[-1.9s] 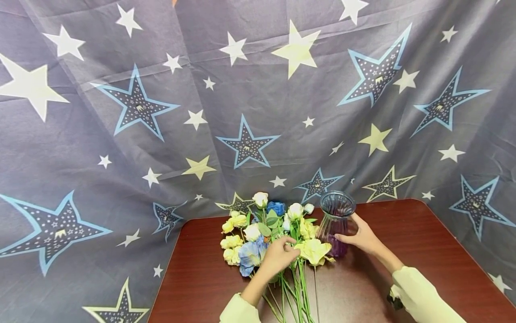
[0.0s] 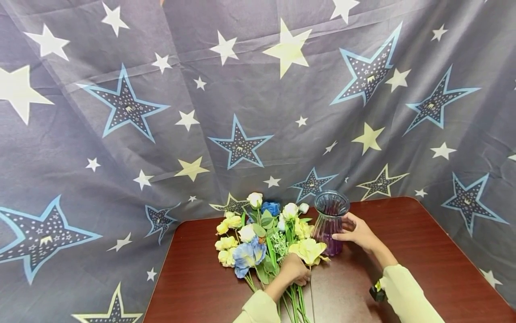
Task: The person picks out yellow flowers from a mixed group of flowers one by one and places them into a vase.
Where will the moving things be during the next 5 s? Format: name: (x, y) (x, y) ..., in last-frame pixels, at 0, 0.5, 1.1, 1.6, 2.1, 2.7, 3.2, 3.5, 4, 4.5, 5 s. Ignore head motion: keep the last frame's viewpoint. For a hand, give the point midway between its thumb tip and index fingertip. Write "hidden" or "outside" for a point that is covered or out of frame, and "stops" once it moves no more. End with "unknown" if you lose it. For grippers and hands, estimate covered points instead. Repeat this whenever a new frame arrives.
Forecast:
large yellow flower: (308, 250) (308, 251) (308, 250) (308, 245) (309, 236) (299, 221) (293, 208) (292, 203) (290, 183) (291, 163) (304, 149)
left hand: (302, 275) (300, 280) (301, 280) (303, 275) (304, 269) (296, 255) (292, 238) (290, 232) (290, 212) (293, 193) (305, 180)

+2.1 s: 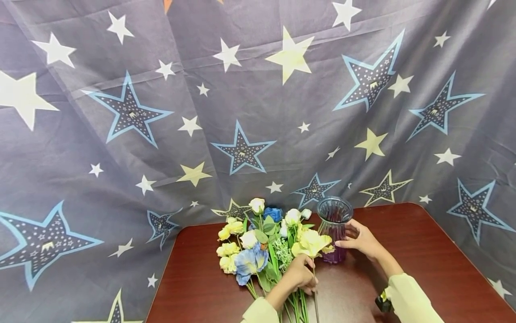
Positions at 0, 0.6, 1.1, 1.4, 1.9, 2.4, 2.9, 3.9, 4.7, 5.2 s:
large yellow flower: (312, 242) (302, 227) (296, 214) (294, 209) (292, 188) (293, 168) (306, 154) (324, 158) (338, 172) (349, 177)
left hand: (307, 276) (299, 261) (295, 244) (293, 238) (293, 218) (296, 199) (308, 185) (323, 188) (331, 198) (337, 204)

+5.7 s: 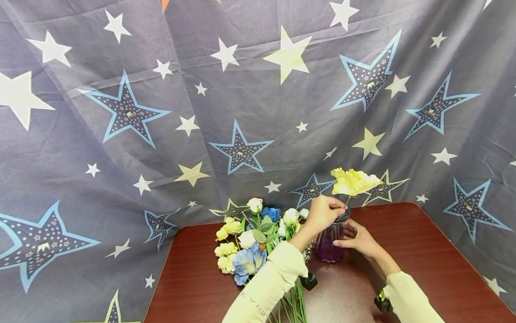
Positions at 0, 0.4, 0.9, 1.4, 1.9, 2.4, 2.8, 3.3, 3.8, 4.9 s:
large yellow flower: (354, 183) (356, 187) (356, 188) (359, 193) (357, 199) (357, 202) (354, 203) (349, 203) (340, 205) (340, 205)
left hand: (338, 207) (337, 211) (336, 213) (336, 212) (336, 211) (334, 211) (329, 209) (321, 206) (314, 200) (295, 212)

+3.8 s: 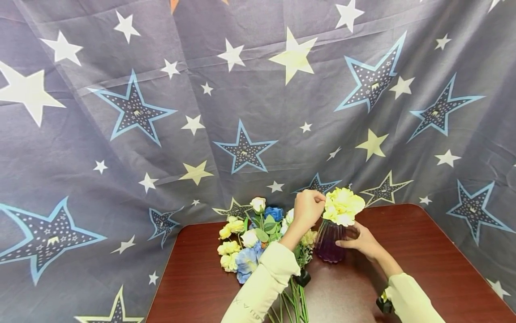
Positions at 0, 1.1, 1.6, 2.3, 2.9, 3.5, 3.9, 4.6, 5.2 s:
left hand: (317, 199) (298, 212) (301, 227) (298, 240) (298, 251) (299, 260) (300, 262) (299, 263) (301, 273)

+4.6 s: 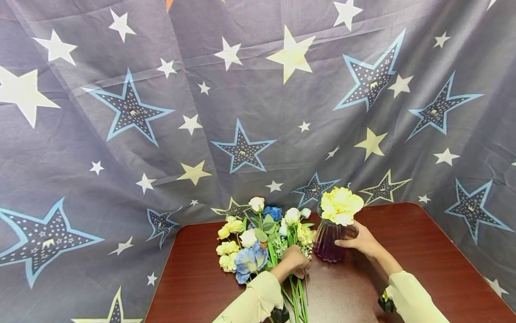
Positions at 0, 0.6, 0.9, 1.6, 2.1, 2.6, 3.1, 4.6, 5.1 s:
large yellow flower: (305, 234) (306, 235) (306, 234) (307, 234) (308, 233) (309, 231) (308, 226) (296, 183) (298, 163)

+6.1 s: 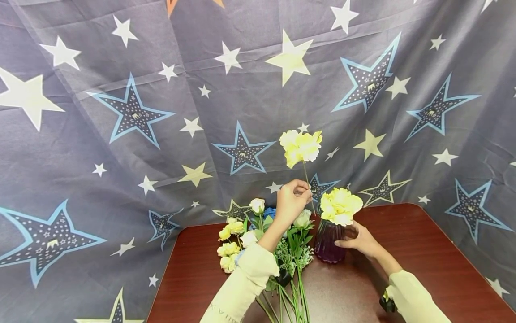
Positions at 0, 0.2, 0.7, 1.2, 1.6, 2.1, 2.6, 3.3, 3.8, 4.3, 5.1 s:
large yellow flower: (301, 147) (300, 147) (301, 150) (304, 152) (311, 156) (313, 156) (307, 158) (320, 161) (326, 165) (327, 174) (329, 182)
left hand: (304, 190) (304, 188) (306, 189) (309, 191) (313, 194) (317, 194) (317, 193) (322, 195) (324, 194) (322, 195) (323, 198)

